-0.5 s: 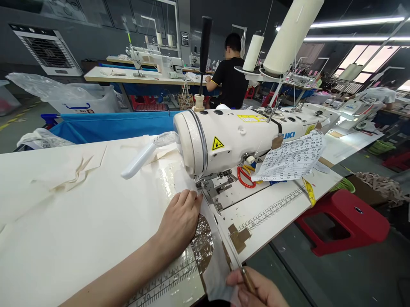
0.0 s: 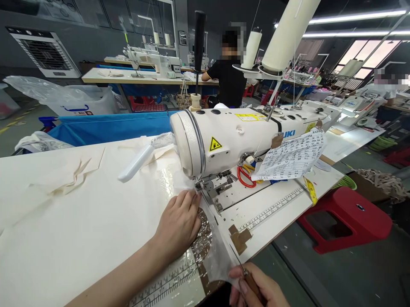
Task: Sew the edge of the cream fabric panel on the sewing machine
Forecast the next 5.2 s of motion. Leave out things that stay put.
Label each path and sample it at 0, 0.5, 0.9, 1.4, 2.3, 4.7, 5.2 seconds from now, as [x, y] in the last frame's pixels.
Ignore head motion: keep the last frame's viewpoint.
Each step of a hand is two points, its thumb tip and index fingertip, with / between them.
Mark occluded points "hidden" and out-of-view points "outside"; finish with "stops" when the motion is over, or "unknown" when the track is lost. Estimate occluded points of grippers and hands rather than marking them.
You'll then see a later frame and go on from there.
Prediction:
cream fabric panel: [216, 247] [212, 238] [212, 232] [215, 242] [204, 219] [215, 244] [216, 240]
wooden-handled awl: hidden [246, 269] [239, 255] [234, 262] [216, 205] hidden hidden
left hand: [197, 211]/[200, 194] [200, 215]/[204, 198] [201, 218]/[205, 201] [192, 203]/[203, 199] [195, 196]/[198, 196] [190, 211]/[204, 201] [188, 212]/[206, 198]

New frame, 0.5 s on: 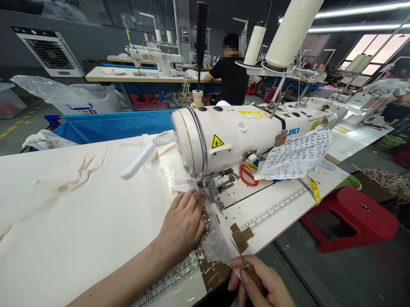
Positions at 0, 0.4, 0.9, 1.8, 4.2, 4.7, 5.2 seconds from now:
cream fabric panel: [214, 236] [213, 229] [217, 239] [206, 217] [217, 241] [218, 238] [221, 244]
wooden-handled awl: [247, 267] [240, 254] [236, 261] [218, 203] hidden hidden [244, 245]
left hand: [202, 213]/[205, 196] [203, 216]/[207, 199] [194, 201]/[204, 197] [197, 194]/[200, 194] [192, 209]/[206, 199] [190, 210]/[208, 196] [192, 202]/[207, 198]
right hand: [241, 268]/[228, 269] [234, 252]/[223, 258] [233, 273]/[212, 261] [218, 218]/[212, 210] unknown

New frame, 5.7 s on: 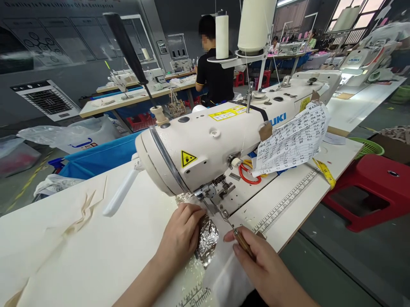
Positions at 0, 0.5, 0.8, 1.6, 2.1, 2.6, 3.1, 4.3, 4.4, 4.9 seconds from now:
cream fabric panel: [223, 260] [216, 258] [203, 260] [208, 242] [209, 242] [208, 243] [206, 240] [209, 242] [212, 247] [225, 271]
wooden-handled awl: [238, 236] [228, 231] [205, 249] [216, 218] [215, 216] [213, 215] [214, 215] [214, 217] [220, 224] [242, 268]
left hand: [195, 217]/[209, 211] [193, 218]/[204, 205] [196, 216]/[206, 207] [196, 206]/[200, 208] [197, 205]/[200, 207] [198, 204]/[198, 209] [197, 204]/[196, 209] [195, 210]/[205, 209] [194, 213]/[207, 210] [202, 228]/[210, 211]
right hand: [234, 242]/[226, 241] [224, 234]/[219, 239] [217, 257]/[201, 248] [225, 227]/[219, 222] [222, 224]/[217, 220] [222, 224]/[215, 220] [222, 224]/[215, 220] [224, 228]/[217, 218] [230, 238]/[223, 228] [261, 279]/[242, 271]

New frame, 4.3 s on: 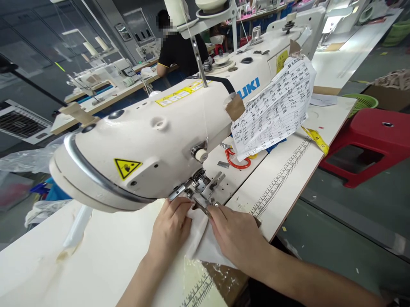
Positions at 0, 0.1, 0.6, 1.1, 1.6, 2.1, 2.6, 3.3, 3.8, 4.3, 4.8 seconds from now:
cream fabric panel: [203, 239] [206, 244] [221, 265] [222, 254] [220, 247] [215, 238] [204, 228] [198, 218] [181, 210] [177, 207] [168, 201]
wooden-handled awl: [206, 212] [212, 218] [239, 259] [233, 244] [224, 234] [217, 231] [211, 224] [240, 224] [243, 223] [246, 226] [220, 245]
left hand: [184, 210]/[194, 207] [183, 213]/[197, 207] [194, 226]/[200, 207] [197, 226]/[199, 203] [200, 229]/[200, 204] [201, 232]/[203, 208] [191, 221]/[194, 203] [200, 229]/[202, 209] [202, 234]/[204, 210] [205, 234]/[205, 211] [199, 224]/[197, 204]
right hand: [217, 221]/[210, 213] [225, 230]/[216, 222] [259, 265]/[239, 262] [251, 252]/[235, 251] [243, 242]/[228, 237] [234, 237]/[222, 235] [221, 232]/[212, 228] [241, 230]/[236, 234] [241, 228]/[241, 233] [244, 230]/[234, 215] [217, 243]/[206, 240]

